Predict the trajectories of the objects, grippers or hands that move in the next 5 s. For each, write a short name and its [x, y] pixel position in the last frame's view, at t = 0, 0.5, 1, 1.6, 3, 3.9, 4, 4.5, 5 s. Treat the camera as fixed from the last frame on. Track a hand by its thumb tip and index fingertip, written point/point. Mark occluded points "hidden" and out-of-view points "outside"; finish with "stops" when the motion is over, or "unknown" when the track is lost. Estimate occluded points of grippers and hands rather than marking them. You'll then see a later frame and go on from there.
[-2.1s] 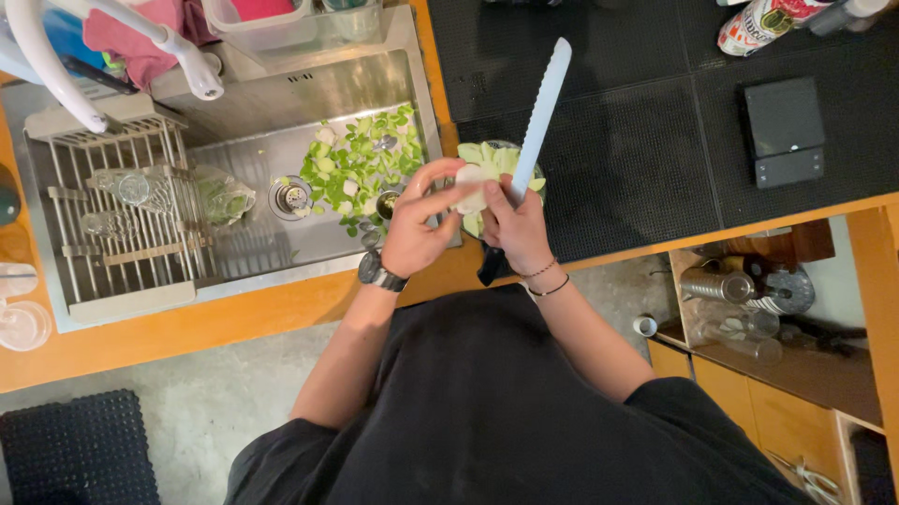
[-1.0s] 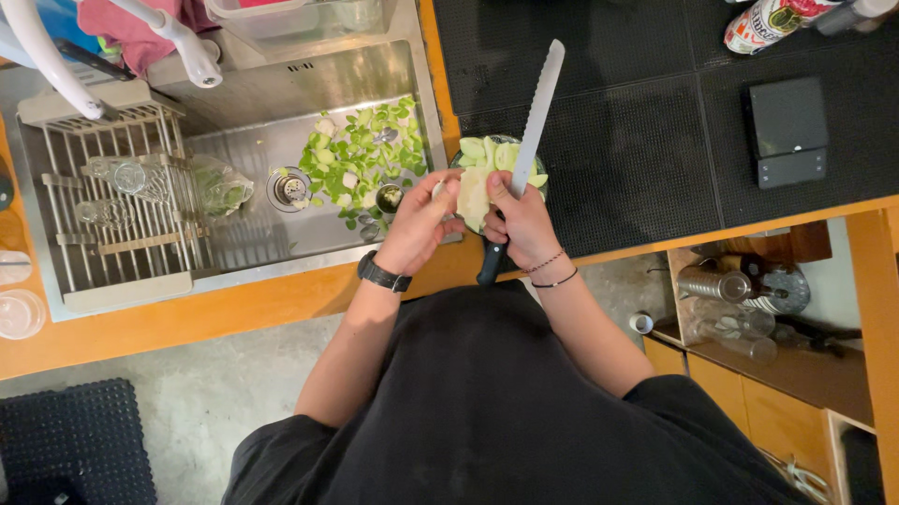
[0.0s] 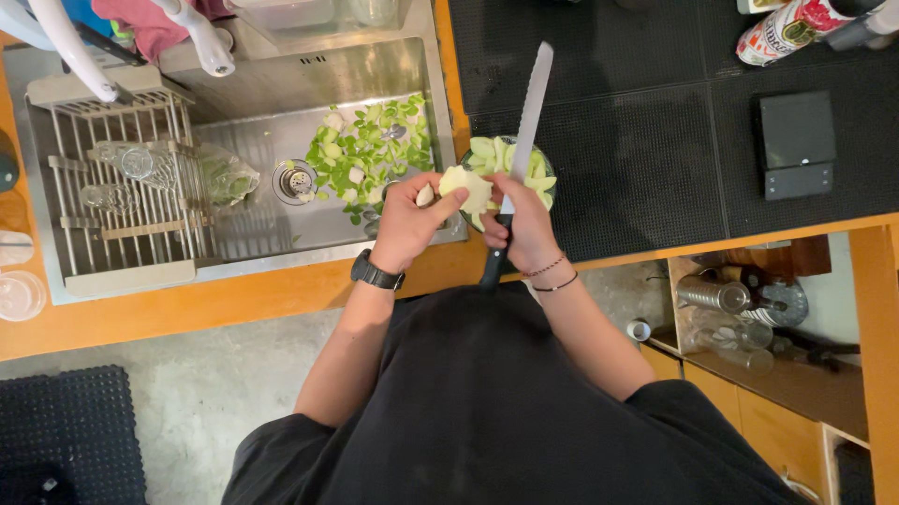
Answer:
serrated knife with black handle: [518, 168] [515, 161] [497, 188] [502, 188] [532, 160] [422, 184] [420, 182] [428, 174] [474, 151]
peeled pale mango piece: [465, 191] [465, 194] [466, 198] [472, 193] [483, 189] [431, 155] [432, 154] [450, 167] [467, 193]
white mango seed: [424, 195] [432, 203] [429, 198] [434, 193] [426, 191] [409, 200] [410, 200] [410, 181] [429, 201]
left hand: [461, 189]/[461, 190] [465, 203]/[464, 200] [459, 203]/[459, 197] [464, 205]/[467, 198] [460, 186]/[463, 176] [414, 155]/[422, 147] [417, 157]/[426, 151] [436, 169]/[448, 162] [457, 189]/[465, 177]
right hand: [505, 180]/[487, 184] [476, 184]/[479, 195] [480, 186]/[471, 202] [485, 181]/[478, 199] [497, 182]/[502, 193] [448, 196]/[448, 139] [450, 194]/[450, 139] [454, 187]/[460, 139] [482, 149]/[462, 131]

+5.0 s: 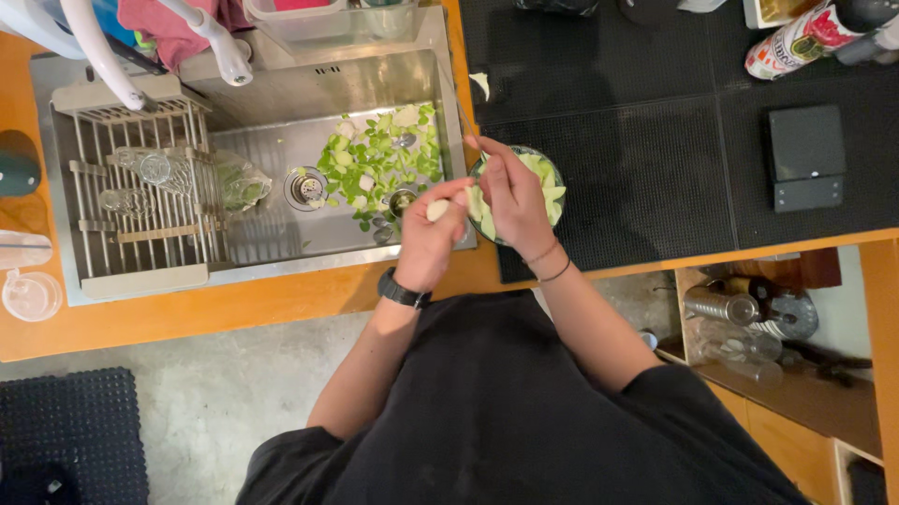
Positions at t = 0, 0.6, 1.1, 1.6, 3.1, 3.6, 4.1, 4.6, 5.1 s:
serrated knife with black handle: [485, 160] [510, 157] [539, 75] [521, 58] [551, 120] stops
white mango seed: [437, 209] [426, 212] [406, 203] [386, 211] hidden hidden hidden hidden hidden
clear plastic bag: [236, 185] [236, 185] [236, 185] [236, 185] [236, 185] [298, 211] [275, 215] [278, 215] [268, 191]
left hand: [465, 198]/[473, 186] [448, 203]/[450, 191] [415, 205]/[397, 182] [395, 212]/[382, 195] [313, 253]/[305, 239] [265, 269]/[263, 256] [236, 258]/[236, 246] [249, 253]/[247, 242] [255, 221]/[250, 214]
right hand: [491, 159]/[471, 142] [493, 208]/[501, 198] [554, 115]/[557, 102] [526, 75]/[535, 76] [336, 224]/[329, 204] [307, 228]/[291, 209] [329, 227]/[330, 224] [290, 208]/[291, 204] [286, 165]/[288, 179]

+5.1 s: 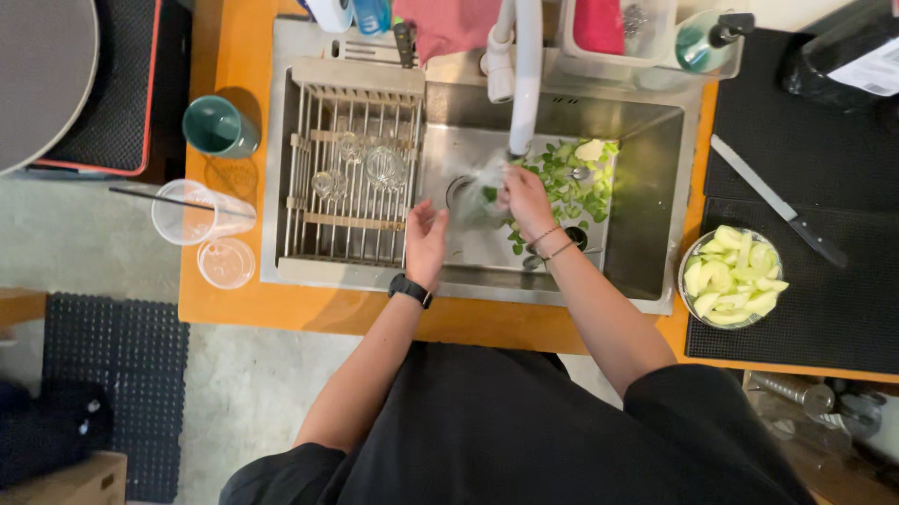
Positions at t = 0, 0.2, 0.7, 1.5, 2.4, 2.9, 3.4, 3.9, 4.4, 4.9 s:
clear plastic bag: [480, 194] [504, 186] [528, 193] [498, 205] [493, 212] [496, 212] [487, 232] [494, 234] [434, 261] [382, 265]
small green mango: hidden hidden hidden hidden hidden hidden [518, 202] [519, 201] [424, 194] [358, 215]
green mango: hidden hidden hidden [480, 184] [485, 183] [488, 183] [494, 194] [490, 184] [387, 218] [336, 261]
green mango: hidden hidden hidden [504, 225] [494, 227] [505, 232] [486, 265] [498, 260] [456, 262] [414, 254]
left hand: [447, 217]/[433, 204] [435, 197]/[440, 193] [461, 188]/[490, 183] [461, 192]/[440, 192] [466, 182]/[475, 183] [474, 208]/[463, 205] [469, 216]/[472, 194] [464, 213]/[480, 206] [413, 246]/[438, 233] [367, 251]/[391, 234]
right hand: [504, 171]/[500, 186] [536, 173]/[540, 187] [590, 176]/[574, 160] [526, 195]/[498, 188] [523, 189]/[478, 189] [539, 185]/[505, 180] [533, 190]/[503, 181] [535, 191]/[503, 170] [416, 201]/[385, 188] [337, 236]/[335, 201]

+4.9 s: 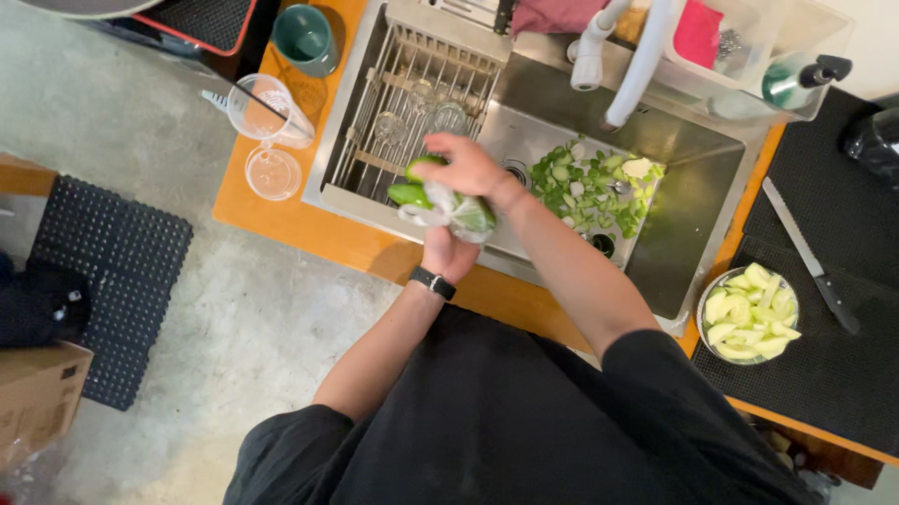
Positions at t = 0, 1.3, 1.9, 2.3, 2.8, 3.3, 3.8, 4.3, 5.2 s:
clear plastic bag: [452, 212] [489, 210] [508, 207] [531, 208] [525, 205] [572, 215] [535, 206] [539, 199] [533, 189]
green mango: [410, 195] [412, 167] stops
green mango: [473, 217] [497, 208] [538, 196] [447, 157] [436, 185] stops
metal jigger cup: [601, 245] [601, 245] [601, 245] [601, 245] [601, 245] [601, 245] [603, 256] [583, 195] hidden
left hand: [438, 197]/[465, 188] [471, 184]/[504, 183] [491, 198]/[488, 186] [508, 207]/[505, 200] [495, 187]/[525, 179] [554, 215]/[535, 205] [506, 225]/[521, 183] [508, 216]/[518, 181] [511, 208]/[518, 170]
right hand: [419, 172]/[423, 141] [517, 187]/[519, 176] [524, 197]/[527, 183] [437, 184]/[461, 144] [591, 180]/[603, 173] [591, 223]/[604, 220] [599, 271]/[622, 229] [579, 210]/[610, 184] [616, 225]/[645, 213]

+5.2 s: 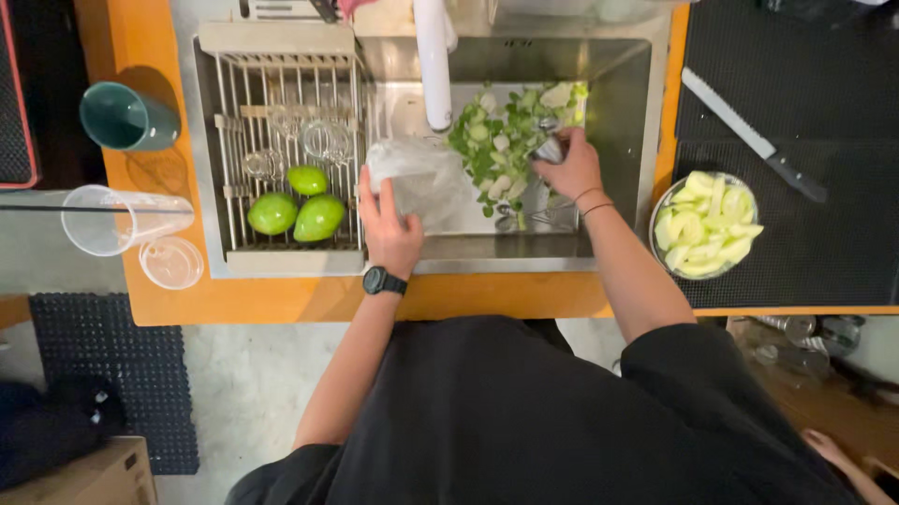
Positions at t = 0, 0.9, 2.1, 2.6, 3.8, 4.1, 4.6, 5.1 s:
clear plastic bag: [416, 182] [398, 165] [441, 207] [408, 170] [429, 191] [403, 176] [406, 186] [408, 175]
pile of green peels: [508, 137] [508, 137] [508, 137] [508, 137] [521, 135] [508, 122] [514, 124] [530, 128]
left hand: [404, 210]/[388, 171] [403, 200]/[361, 173] [415, 215]/[418, 190] [406, 202]/[379, 166] [407, 203]/[395, 177] [392, 197]/[364, 169] [389, 197]/[379, 177] [399, 199]/[378, 172]
right hand: [535, 163]/[562, 136] [537, 201]/[538, 193] [461, 149]/[455, 153] [487, 121]/[482, 117] [455, 131]/[455, 112] [491, 173]/[481, 159] [493, 178]/[476, 160] [443, 205]/[438, 203]

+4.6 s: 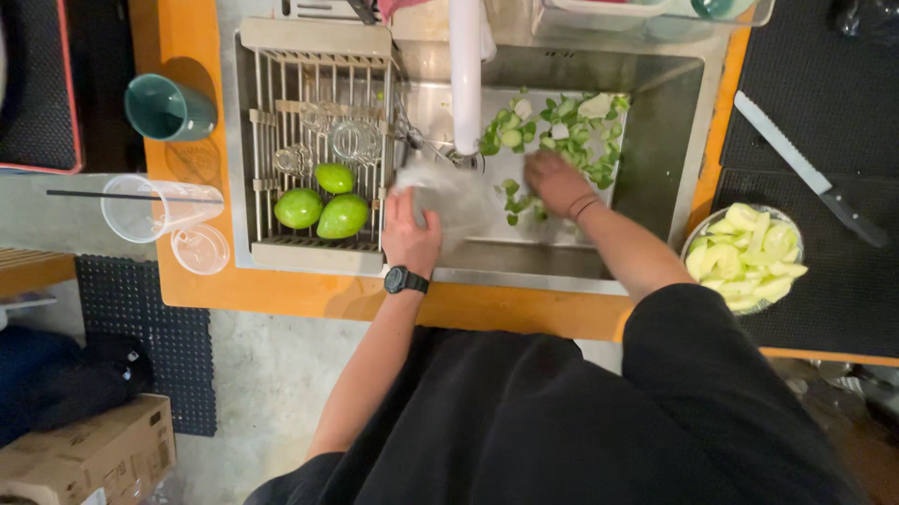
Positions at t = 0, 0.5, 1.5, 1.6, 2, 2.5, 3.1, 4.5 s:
clear plastic bag: [444, 198] [448, 187] [470, 206] [472, 209] [490, 171] [537, 179] [466, 170] [461, 167]
pile of green peels: [562, 147] [577, 152] [592, 147] [593, 153] [583, 179] [600, 164] [592, 158] [610, 128]
left hand: [427, 208]/[418, 187] [436, 210]/[418, 182] [454, 218]/[436, 187] [459, 219]/[441, 186] [491, 194]/[477, 150] [507, 216]/[525, 171] [458, 185]/[449, 140] [455, 189]/[436, 142]
right hand: [533, 192]/[518, 171] [480, 215]/[474, 212] [554, 199]/[558, 128] [566, 218]/[560, 146] [568, 212]/[569, 182] [501, 183]/[503, 174] [539, 200]/[534, 190] [518, 149]/[511, 115]

